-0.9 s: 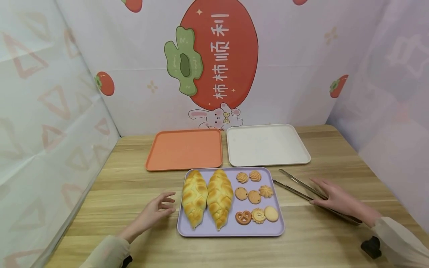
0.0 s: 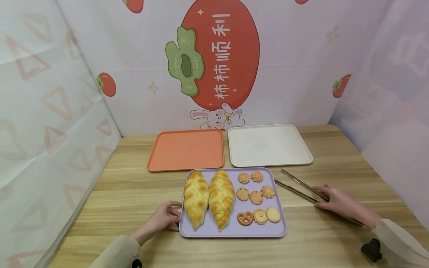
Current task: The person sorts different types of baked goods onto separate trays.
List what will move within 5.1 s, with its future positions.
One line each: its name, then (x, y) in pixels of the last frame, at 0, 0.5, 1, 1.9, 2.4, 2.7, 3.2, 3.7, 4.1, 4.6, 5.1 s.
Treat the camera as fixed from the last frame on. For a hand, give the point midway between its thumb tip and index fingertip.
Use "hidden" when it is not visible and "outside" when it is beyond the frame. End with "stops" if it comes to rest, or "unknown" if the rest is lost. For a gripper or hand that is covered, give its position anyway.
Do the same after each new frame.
metal tongs: (316, 197) (316, 194) (315, 189) (284, 190) (269, 193) (267, 193) (264, 194) (262, 192) (262, 192) (262, 191) (260, 183)
golden braided bread: (221, 199) (221, 199) (221, 199) (221, 199) (221, 199) (221, 199) (221, 199) (221, 199) (221, 198) (222, 196) (219, 186)
right hand: (315, 198) (317, 195) (316, 190) (284, 193) (269, 196) (265, 196) (262, 196) (260, 198) (262, 197) (262, 196) (261, 188)

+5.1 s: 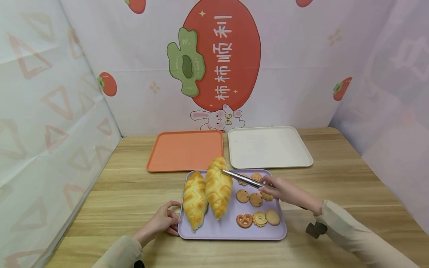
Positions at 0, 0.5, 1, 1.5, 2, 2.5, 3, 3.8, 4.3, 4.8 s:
metal tongs: (259, 185) (252, 170) (247, 158) (241, 151) (240, 151) (239, 151) (240, 151) (240, 147) (241, 151) (242, 160)
golden braided bread: (219, 187) (212, 169) (210, 154) (207, 148) stops
right hand: (261, 190) (251, 173) (244, 159) (239, 152) (237, 152) (235, 153) (237, 153) (241, 148) (242, 152) (241, 163)

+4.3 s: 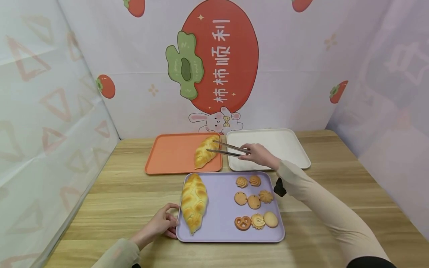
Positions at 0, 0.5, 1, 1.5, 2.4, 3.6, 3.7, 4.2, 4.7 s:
metal tongs: (239, 153) (240, 162) (241, 178) (241, 187) (242, 193) (241, 191) (241, 190) (240, 185) (236, 177)
golden braided bread: (194, 203) (194, 203) (194, 203) (194, 203) (194, 203) (195, 196) (195, 195) (193, 188) (189, 180)
right hand: (240, 154) (239, 165) (239, 180) (239, 189) (239, 196) (238, 193) (238, 192) (236, 188) (233, 181)

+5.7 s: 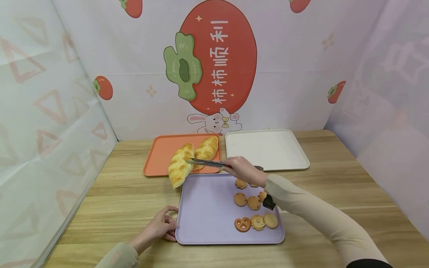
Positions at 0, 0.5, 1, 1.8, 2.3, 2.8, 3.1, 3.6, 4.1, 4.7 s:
metal tongs: (224, 165) (220, 158) (214, 154) (209, 156) (209, 156) (210, 155) (212, 156) (219, 158) (231, 164) (244, 170)
golden braided bread: (181, 165) (180, 157) stops
right hand: (220, 168) (215, 161) (211, 159) (206, 160) (207, 161) (207, 158) (209, 159) (216, 160) (227, 166) (242, 173)

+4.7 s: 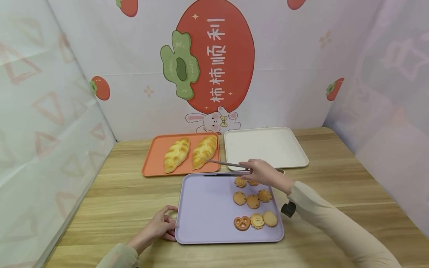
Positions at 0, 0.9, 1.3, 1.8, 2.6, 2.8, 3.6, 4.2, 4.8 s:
metal tongs: (243, 169) (264, 179) (270, 182) (274, 183) (276, 182) (276, 182) (277, 182) (277, 179) (273, 171)
small swirl cookie: (241, 182) (241, 182) (241, 182) (241, 182) (241, 182) (241, 182) (240, 181) (240, 177) (237, 168)
right hand: (240, 172) (262, 182) (268, 184) (271, 185) (272, 185) (272, 185) (273, 185) (274, 182) (270, 174)

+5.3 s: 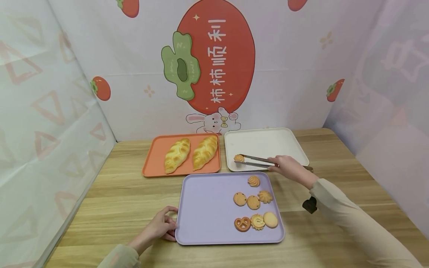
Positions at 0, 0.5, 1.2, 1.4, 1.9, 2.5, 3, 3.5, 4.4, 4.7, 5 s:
metal tongs: (273, 163) (271, 157) (267, 153) (266, 153) (265, 153) (266, 153) (267, 155) (268, 159) (271, 165) (273, 168) (275, 172)
small swirl cookie: (239, 159) (241, 152) (239, 147) stops
right hand: (269, 165) (268, 161) (264, 155) (263, 155) (263, 153) (263, 155) (264, 156) (265, 160) (267, 167) (269, 171) (271, 175)

